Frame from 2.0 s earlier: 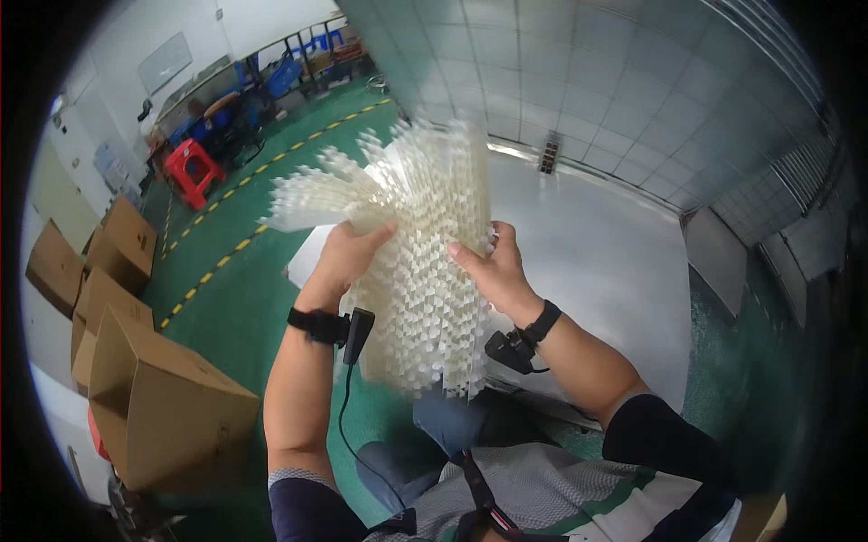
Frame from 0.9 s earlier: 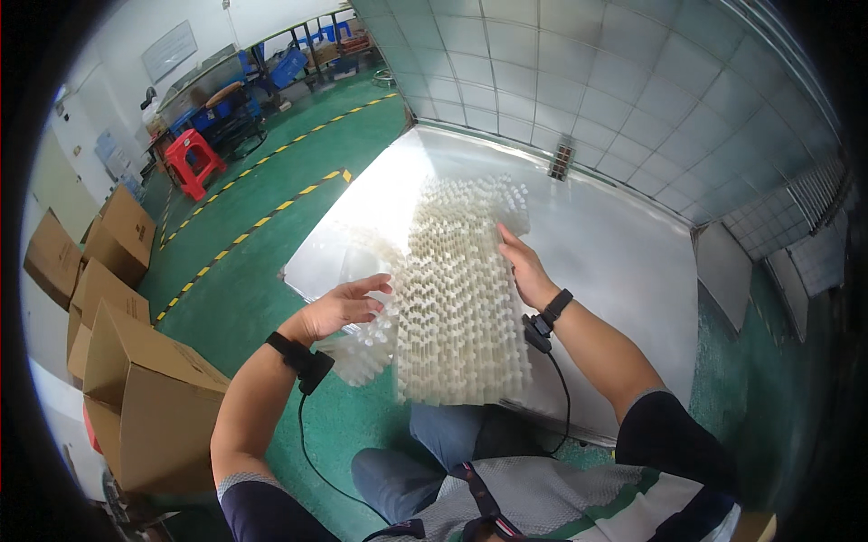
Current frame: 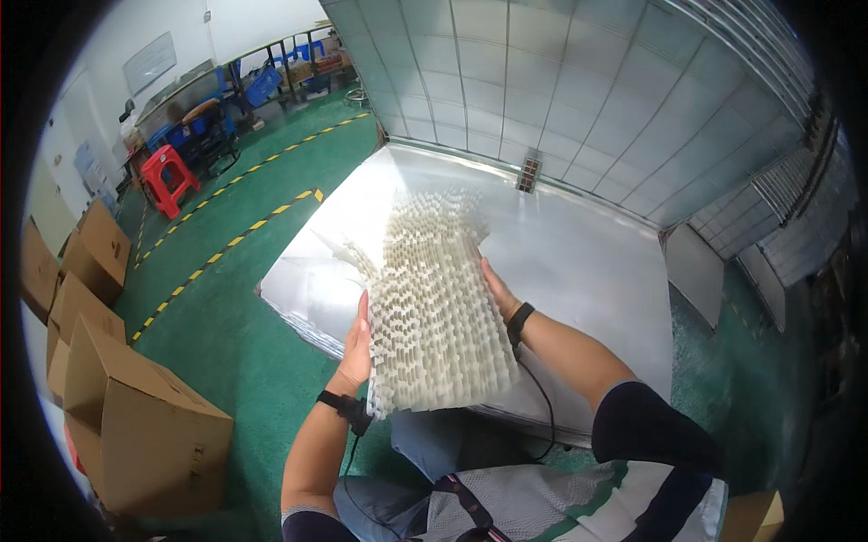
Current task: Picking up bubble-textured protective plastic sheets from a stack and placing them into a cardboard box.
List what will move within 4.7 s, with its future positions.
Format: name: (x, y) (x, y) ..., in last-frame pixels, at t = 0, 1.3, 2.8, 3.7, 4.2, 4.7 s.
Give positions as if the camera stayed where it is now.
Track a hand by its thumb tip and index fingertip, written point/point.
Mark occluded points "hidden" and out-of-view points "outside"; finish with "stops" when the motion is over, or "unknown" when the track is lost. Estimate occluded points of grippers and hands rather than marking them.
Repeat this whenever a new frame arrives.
right hand: (481, 255)/(460, 250) (766, 456)/(748, 419) unknown

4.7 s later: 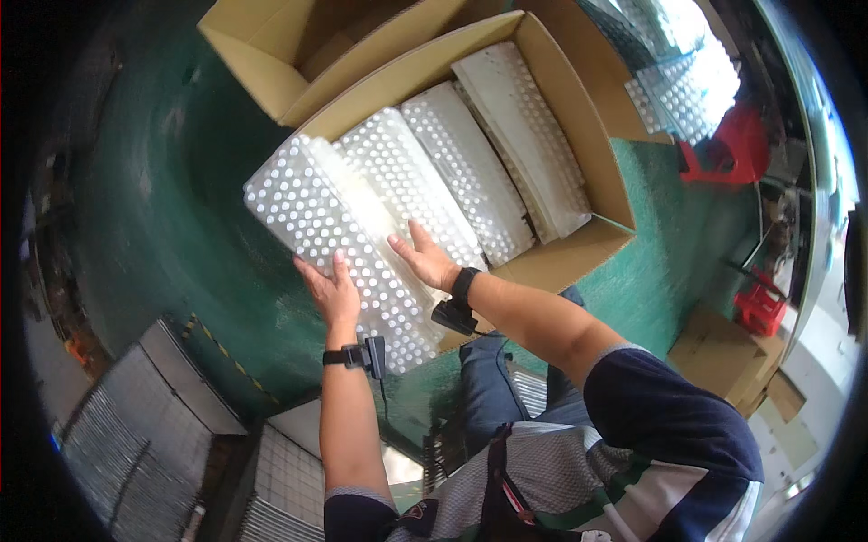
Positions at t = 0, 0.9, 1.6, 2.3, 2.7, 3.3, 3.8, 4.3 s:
thick bundle of white dotted plastic sheets: (346, 251) (347, 242) (356, 240) (370, 285) (370, 285) hidden hidden hidden
hinged metal rack tray: hidden hidden hidden hidden (538, 436) (538, 436) (542, 451) (483, 516)
left hand: (341, 253)/(297, 255) (333, 272)/(303, 274) (417, 311)/(371, 287) (508, 421)/(489, 420) (631, 426)/(627, 412) (698, 346)/(701, 321) (668, 348)/(670, 319) (638, 377)/(637, 352)
right hand: (388, 243)/(409, 236) (353, 278)/(369, 230) (569, 289)/(569, 279) (641, 202)/(642, 192) (575, 296)/(572, 276) (519, 377)/(520, 358) (516, 419)/(518, 403) outside/(410, 540)

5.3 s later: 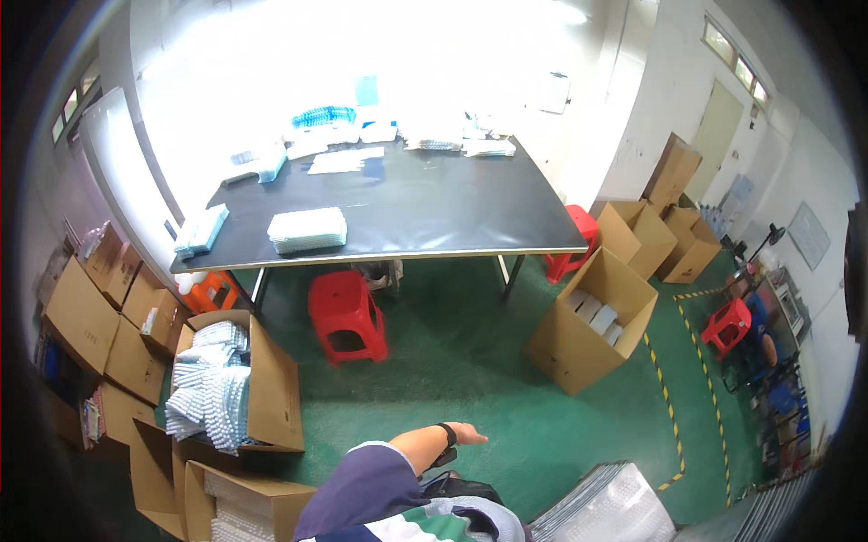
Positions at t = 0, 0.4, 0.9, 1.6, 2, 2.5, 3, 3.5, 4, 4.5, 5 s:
left hand: (489, 441)/(471, 440) (534, 447)/(521, 440) (516, 507)/(508, 496) outside outside outside outside outside outside/(473, 532) (361, 370)/(369, 371) (246, 270)/(249, 270)
right hand: outside outside outside outside outside outside outside outside outside (490, 490)/(497, 492) (450, 390)/(456, 395)

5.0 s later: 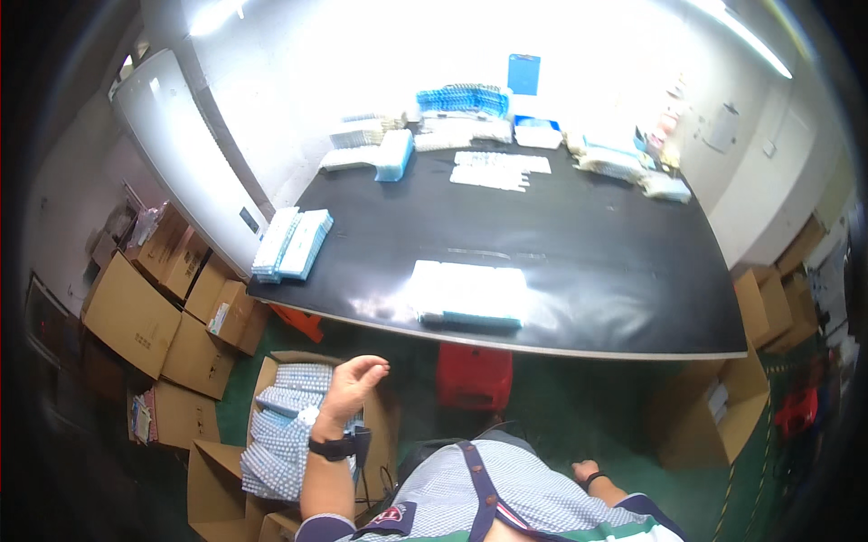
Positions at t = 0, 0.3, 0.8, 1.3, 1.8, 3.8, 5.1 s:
left hand: (382, 368)/(386, 364) (325, 268)/(326, 271) (385, 182)/(370, 186) (389, 183)/(375, 183) (382, 262)/(387, 267) outside outside
right hand: (572, 466)/(575, 469) (556, 395)/(556, 401) (569, 407)/(592, 406) (548, 413)/(558, 409) (519, 397)/(554, 392) outside outside

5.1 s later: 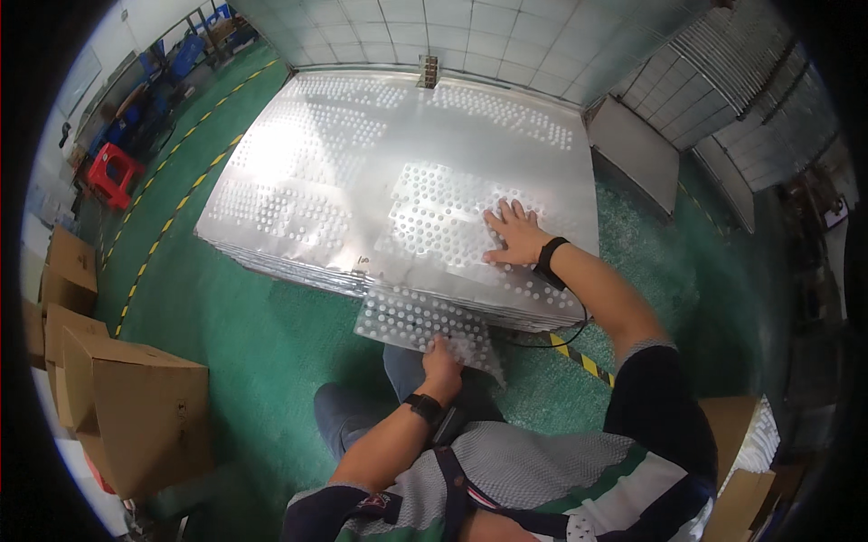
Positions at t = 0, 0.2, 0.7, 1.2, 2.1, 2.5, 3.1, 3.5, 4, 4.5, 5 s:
small bunch of clear dotted plastic sheets: (423, 328) (427, 347) (425, 330) (416, 329) (268, 313) (252, 314) (256, 310) (274, 306) (276, 295) (277, 298) (304, 306)
clear dotted plastic sheet: (475, 244) (456, 287) (435, 294) hidden hidden hidden hidden hidden hidden hidden hidden
clear dotted plastic sheet: (475, 194) (458, 230) (449, 246) (423, 256) hidden hidden hidden hidden hidden hidden hidden
overlapping clear dotted plastic sheets: (287, 190) (287, 190) (287, 190) (287, 190) (287, 190) (283, 197) (249, 267) hidden hidden hidden hidden
overlapping clear dotted plastic sheets: (339, 108) (339, 108) (339, 108) (339, 108) (339, 108) (339, 108) (339, 108) (332, 111) (294, 219) (280, 237) hidden
left hand: (439, 332)/(444, 330) (440, 327)/(459, 325) (432, 329)/(442, 325) (419, 330)/(433, 319) (255, 330)/(268, 306) (261, 311)/(275, 296) (264, 305)/(278, 294) (244, 336)/(257, 319) (275, 299)/(287, 290) (262, 306)/(280, 293) (272, 323)/(287, 312)
right hand: (487, 263)/(487, 216) (484, 300)/(480, 248) (488, 304)/(495, 259) (475, 304)/(482, 268) (317, 262)/(309, 233) (310, 213)/(323, 176) (307, 304)/(288, 275) (339, 118)/(359, 95) (319, 241)/(322, 203) (325, 288)/(304, 256) (466, 126)/(478, 113)

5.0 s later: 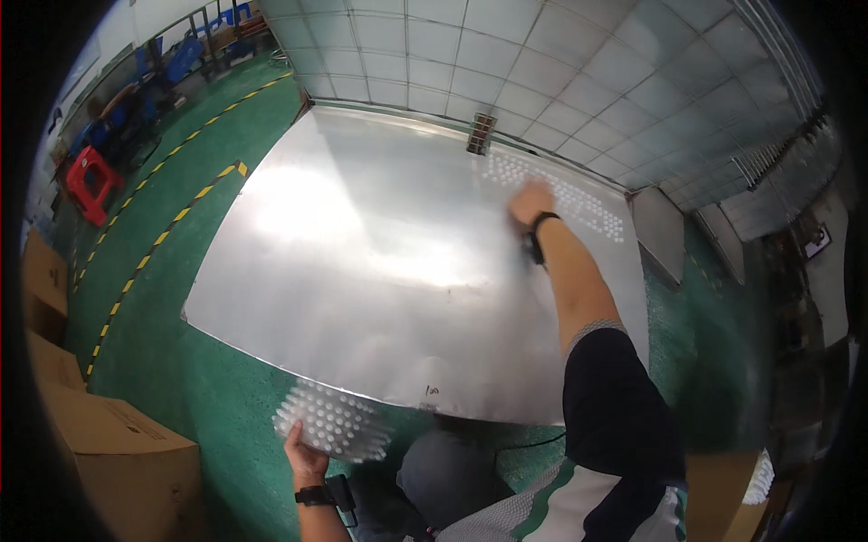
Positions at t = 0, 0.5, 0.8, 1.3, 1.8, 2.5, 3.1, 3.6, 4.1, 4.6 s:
hinged metal rack tray: (434, 257) (434, 257) (434, 257) (416, 260) (472, 39) (435, 46) stops
small bunch of clear dotted plastic sheets: (332, 420) (306, 403) (298, 423) (284, 423) (301, 400) (282, 405) (279, 416) (298, 421) (299, 409) (295, 404)
clear dotted plastic sheet: (556, 194) (331, 301) (260, 421) hidden hidden hidden hidden hidden hidden hidden
overlapping clear dotted plastic sheets: hidden hidden hidden hidden (293, 297) (283, 323) (299, 422) hidden hidden hidden
overlapping clear dotted plastic sheets: hidden hidden hidden hidden (304, 195) (304, 195) (304, 195) (337, 166) (313, 273) (233, 366)
left hand: (285, 427)/(298, 409) (304, 410)/(307, 395) (292, 419)/(304, 398) (262, 437)/(278, 408) (286, 402)/(300, 389) (248, 411)/(272, 387) (234, 435)/(258, 395) (245, 436)/(269, 406) (266, 421)/(288, 397) (257, 420)/(282, 392)
right hand: (505, 201)/(516, 185) (380, 345)/(368, 293) (338, 433)/(303, 401) (498, 405)/(488, 361) (721, 273)/(726, 242) (310, 328)/(302, 276) (312, 440)/(289, 394) (363, 188)/(378, 162) (340, 285)/(356, 225) (327, 401)/(297, 346)

